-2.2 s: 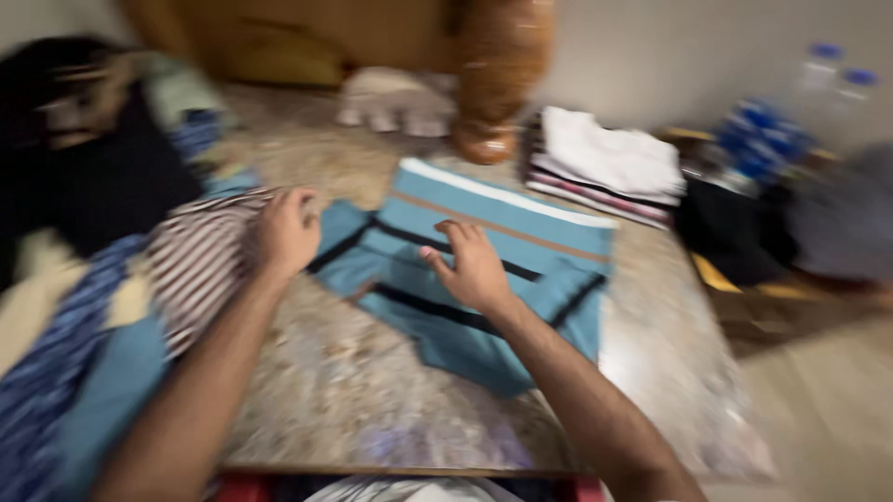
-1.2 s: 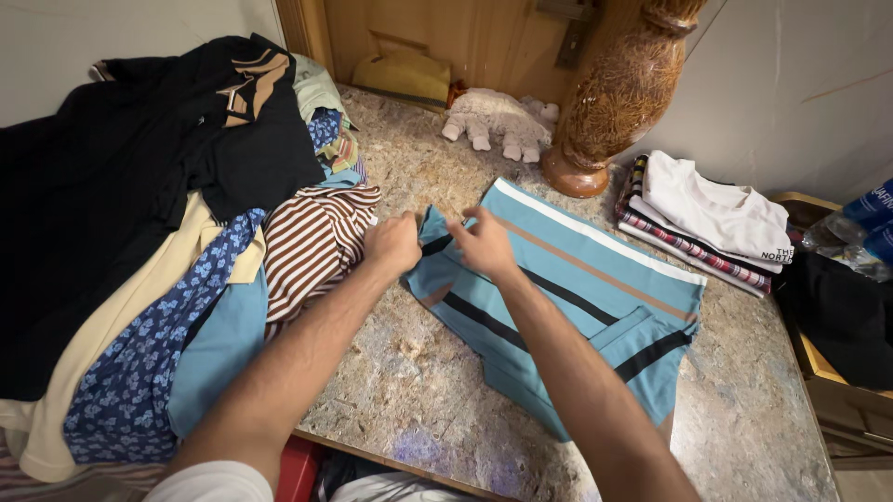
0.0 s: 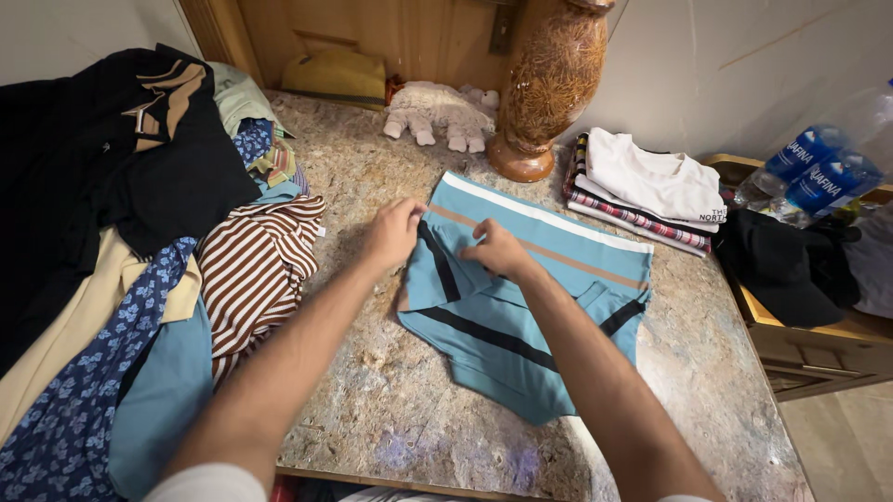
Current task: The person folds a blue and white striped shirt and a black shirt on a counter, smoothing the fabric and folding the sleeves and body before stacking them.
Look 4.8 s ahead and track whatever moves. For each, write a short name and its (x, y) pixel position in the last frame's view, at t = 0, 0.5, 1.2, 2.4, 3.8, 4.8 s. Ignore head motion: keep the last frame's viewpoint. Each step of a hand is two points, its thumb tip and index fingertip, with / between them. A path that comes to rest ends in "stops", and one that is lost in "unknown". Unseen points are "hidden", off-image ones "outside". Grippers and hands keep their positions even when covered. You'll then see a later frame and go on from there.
blue striped polo shirt: (527, 296) (525, 296) (487, 293) (469, 308) (449, 314) (442, 313)
left hand: (417, 216)/(422, 210) (441, 223)/(443, 224) (416, 290)/(415, 249) (538, 326)/(541, 306) (529, 342)/(531, 335) (479, 327)/(460, 311)
right hand: (462, 255)/(477, 237) (470, 284)/(468, 275) (419, 319)/(433, 266) (604, 246)/(621, 238) (523, 206)/(522, 203) (475, 235)/(495, 213)

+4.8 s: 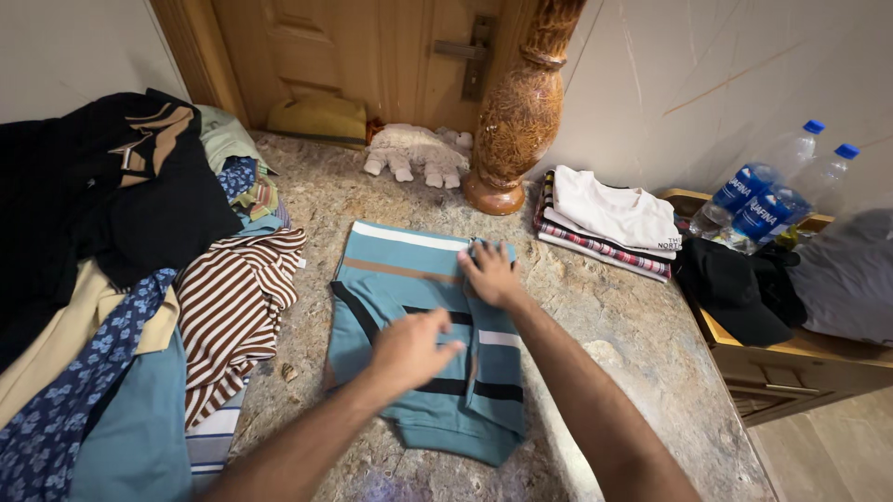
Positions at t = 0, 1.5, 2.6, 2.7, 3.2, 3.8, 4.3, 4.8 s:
blue striped polo shirt: (426, 335) (457, 341) (449, 339) (450, 338) (463, 322) (455, 268) (458, 264) (456, 295)
left hand: (460, 347)/(442, 331) (427, 362)/(449, 334) (353, 368)/(394, 368) (363, 387)/(398, 383) (397, 355)/(407, 354) (405, 244)/(391, 241) (410, 258)/(397, 235) (432, 260)/(429, 232)
right hand: (457, 260)/(476, 239) (437, 249)/(430, 239) (530, 375)/(500, 352) (533, 402)/(505, 376) (537, 385)/(513, 377) (508, 269)/(524, 261) (505, 277)/(507, 268) (486, 268)/(495, 237)

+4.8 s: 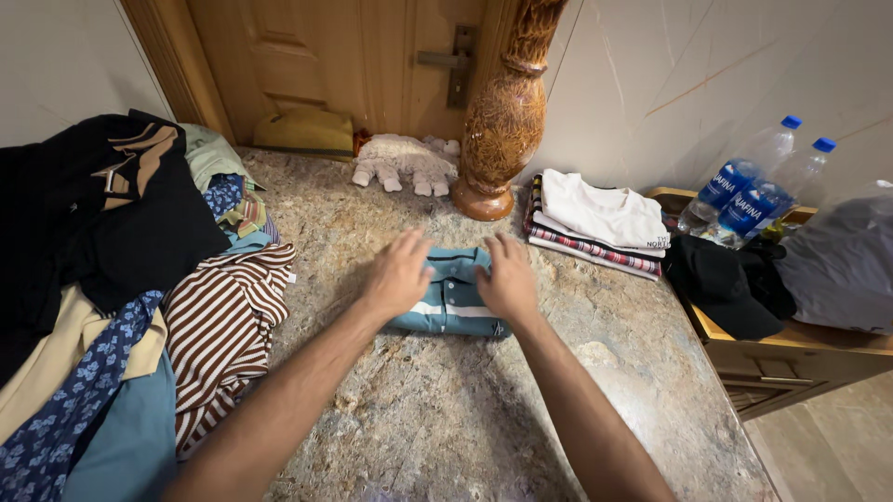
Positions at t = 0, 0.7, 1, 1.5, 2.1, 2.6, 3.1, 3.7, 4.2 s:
blue striped polo shirt: (449, 296) (448, 286) (449, 285) (451, 303) (497, 302) (604, 193) (612, 173) (624, 176) (623, 193)
left hand: (425, 262)/(420, 234) (411, 252)/(401, 236) (410, 284)/(371, 253) (405, 293)/(374, 263) (441, 302)/(451, 278) (544, 194)/(551, 168) (587, 204)/(585, 191) (589, 204)/(583, 174) (499, 286)/(500, 258)
right hand: (479, 267)/(487, 235) (516, 259)/(535, 255) (492, 299)/(520, 303) (491, 308)/(524, 289) (535, 328)/(532, 300) (641, 221)/(646, 193) (621, 218)/(628, 198) (631, 224)/(652, 198) (509, 282)/(517, 256)

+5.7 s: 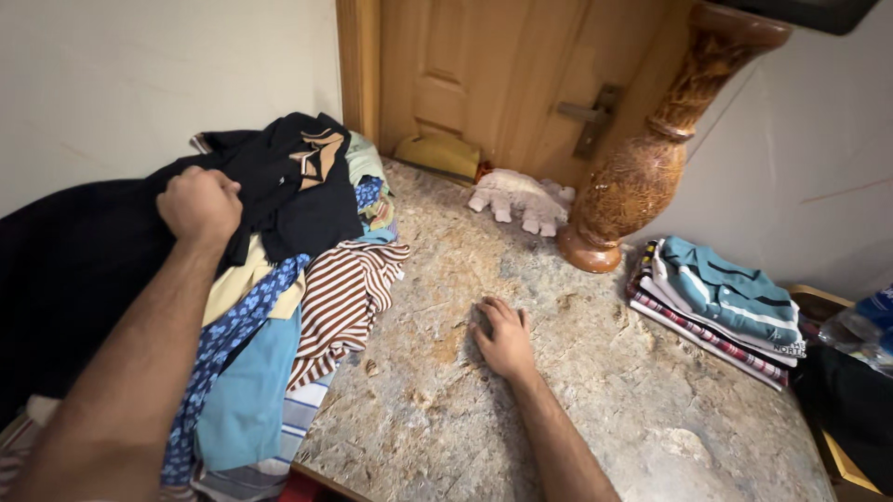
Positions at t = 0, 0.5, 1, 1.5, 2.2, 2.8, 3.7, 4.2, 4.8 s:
black polo shirt with tan collar: (251, 195) (267, 189) (354, 260) (579, 381) (573, 351) (551, 371) (563, 337) (564, 328) (569, 325)
left hand: (239, 190)/(229, 193) (246, 191)/(239, 189) (498, 276)/(501, 274) (523, 332)/(532, 309) (461, 331)/(467, 302) (513, 281)/(523, 278) (571, 196)/(570, 183) (511, 205)/(535, 195) (481, 196)/(509, 188)
right hand: (474, 327)/(482, 303) (474, 323)/(481, 304) (527, 295)/(481, 295) (682, 359)/(696, 356) (645, 393)/(646, 352) (607, 319)/(604, 308) (613, 275)/(623, 235) (659, 248)/(656, 237) (666, 324)/(669, 287)

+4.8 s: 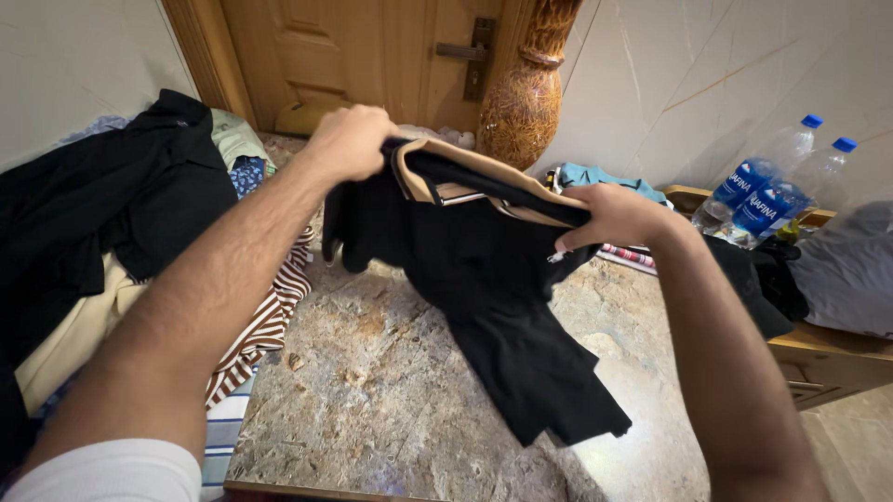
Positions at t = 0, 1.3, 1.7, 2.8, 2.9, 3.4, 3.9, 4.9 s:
black polo shirt with tan collar: (481, 272) (485, 126) (441, 330) (443, 364) (444, 361) (442, 355) (440, 351) (459, 283)
right hand: (564, 250)/(562, 214) (724, 182)/(718, 158) (611, 401)/(604, 371) (560, 309)/(592, 291) (564, 289)/(595, 273) (540, 274)/(564, 252) (569, 267)/(590, 257) (627, 158)/(631, 152)

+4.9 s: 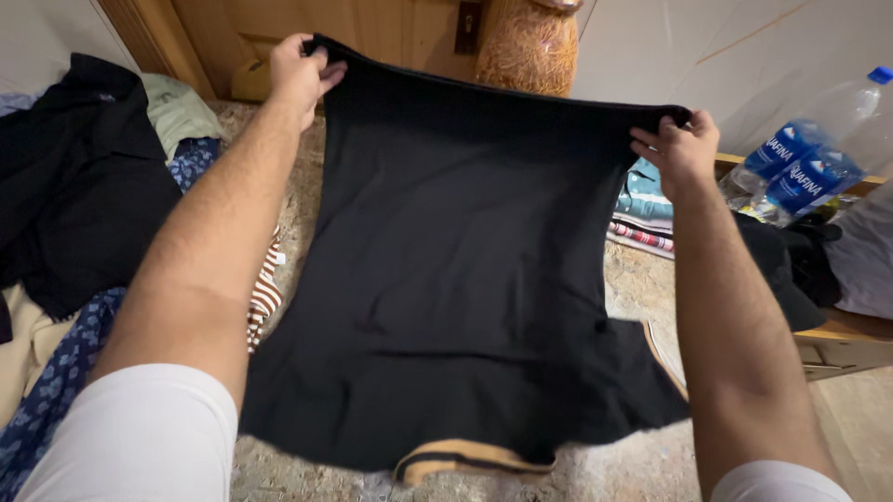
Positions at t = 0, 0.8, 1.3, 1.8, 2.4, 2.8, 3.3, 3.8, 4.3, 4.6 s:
black polo shirt with tan collar: (460, 272) (447, 337) (456, 348) (456, 343) (457, 340) (457, 325) (453, 320) (456, 361) (451, 376) (450, 365)
left hand: (321, 59)/(320, 42) (293, 322)/(294, 301) (314, 322)/(295, 302) (341, 215)/(322, 223) (339, 225)/(326, 207) (343, 188)/(328, 175) (346, 207)/(326, 183) (408, 318)/(387, 264) (351, 234)/(346, 216) (338, 220)/(339, 218)
right hand: (664, 123)/(669, 114) (636, 368)/(644, 331) (648, 350)/(670, 344) (609, 242)/(608, 252) (600, 262)/(610, 262) (604, 227)/(610, 223) (598, 236)/(609, 231) (519, 322)/(554, 281) (594, 267)/(605, 258) (597, 257)/(604, 258)

